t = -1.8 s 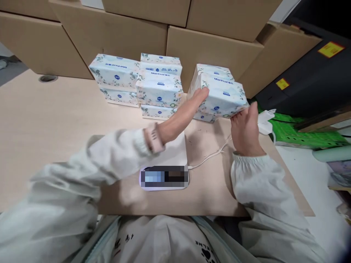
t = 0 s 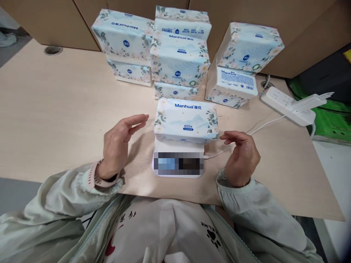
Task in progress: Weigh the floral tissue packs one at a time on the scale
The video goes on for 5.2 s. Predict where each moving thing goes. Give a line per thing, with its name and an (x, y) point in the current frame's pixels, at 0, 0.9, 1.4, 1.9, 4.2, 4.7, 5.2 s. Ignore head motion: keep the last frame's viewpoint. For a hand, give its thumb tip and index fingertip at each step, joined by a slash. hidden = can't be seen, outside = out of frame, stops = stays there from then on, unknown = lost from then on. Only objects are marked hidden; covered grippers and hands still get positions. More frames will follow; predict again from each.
floral tissue pack: (186, 121) (117, 81) (125, 87) stops
floral tissue pack: (233, 88) (233, 88) (233, 88) (245, 89) (107, 56) stops
floral tissue pack: (250, 47) (250, 47) (250, 47) (250, 47) (250, 47) (266, 59) (213, 104)
left hand: (128, 122)/(144, 118) (112, 87)/(102, 81) (209, 70)/(218, 84) unknown
right hand: (244, 140)/(223, 132) (125, 102)/(128, 95) (259, 58)/(244, 73) (279, 89)/(255, 83) unknown

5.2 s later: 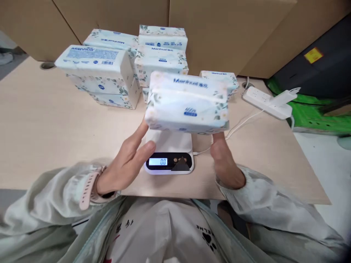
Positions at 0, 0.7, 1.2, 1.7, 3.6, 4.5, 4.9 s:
floral tissue pack: (188, 102) (97, 112) stops
floral tissue pack: (222, 82) (222, 82) (222, 82) (222, 82) (220, 86) (168, 120) (168, 120)
left hand: (156, 140)/(163, 112) (118, 131)/(129, 112) (115, 134)/(128, 115) (116, 133)/(130, 117) (217, 70)/(225, 73) (120, 130)/(131, 106) (115, 130)/(135, 110)
right hand: (204, 142)/(204, 109) (227, 140)/(216, 113) (228, 141)/(211, 120) (228, 141)/(204, 130) unknown

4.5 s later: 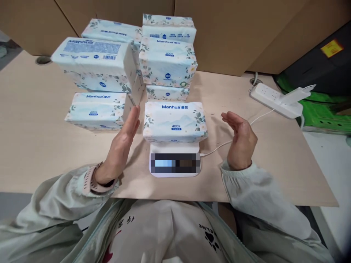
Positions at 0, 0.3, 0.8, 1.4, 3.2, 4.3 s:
floral tissue pack: (168, 62) (168, 62) (168, 62) (168, 62) (179, 83) (178, 119)
left hand: (126, 132)/(137, 105) (120, 132)/(141, 109) (121, 132)/(144, 110) (125, 135)/(144, 111) unknown
right hand: (244, 121)/(229, 113) (234, 124)/(222, 121) (227, 126)/(222, 125) (225, 127)/(218, 125) (210, 107)/(194, 85) (250, 142)/(233, 118)

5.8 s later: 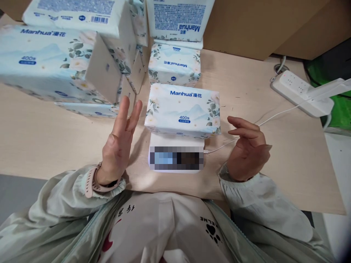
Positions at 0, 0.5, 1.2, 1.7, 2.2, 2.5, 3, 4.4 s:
floral tissue pack: (183, 110) (183, 110) (183, 110) (212, 109) (262, 79) (269, 72) stops
floral tissue pack: (174, 65) (174, 65) (174, 65) (174, 65) (174, 65) (174, 65) (185, 74) (304, 21)
left hand: (109, 138)/(132, 98) (106, 130)/(136, 100) (99, 117)/(129, 101) (196, 120)/(209, 106) (262, 73)/(248, 60) (166, 56)/(148, 36) unknown
right hand: (269, 145)/(228, 134) (268, 148)/(225, 136) (250, 140)/(229, 133) (218, 133)/(241, 99) (275, 89)/(295, 80) (240, 73)/(232, 75) (221, 95)/(204, 68) (269, 134)/(235, 133)

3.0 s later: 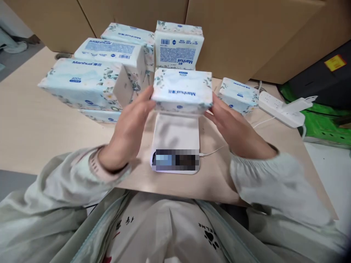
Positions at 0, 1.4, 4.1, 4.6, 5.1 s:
floral tissue pack: (182, 91) (249, 65) stops
floral tissue pack: (178, 45) (178, 45) (178, 46) (184, 45) (200, 71)
right hand: (207, 105)/(195, 88) (246, 135)/(223, 137) unknown

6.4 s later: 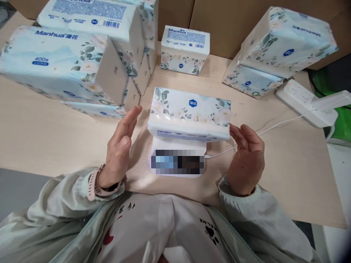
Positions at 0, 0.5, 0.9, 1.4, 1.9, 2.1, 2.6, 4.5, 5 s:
floral tissue pack: (185, 50) (185, 50) (185, 50) (185, 50) (185, 50) (185, 50) (185, 50) (185, 50) (195, 56)
left hand: (128, 135)/(137, 109) (129, 135)/(139, 111) (122, 129)/(143, 111) (122, 129)/(143, 110) (125, 128)/(144, 110) (125, 127)/(145, 111) (122, 127)/(143, 110) (236, 60)/(233, 50) unknown
right hand: (255, 147)/(241, 129) (258, 149)/(244, 129) (259, 147)/(242, 128) (258, 147)/(241, 128) (256, 146)/(240, 128) (256, 146)/(241, 128) (258, 147)/(242, 129) (276, 116)/(295, 99) unknown

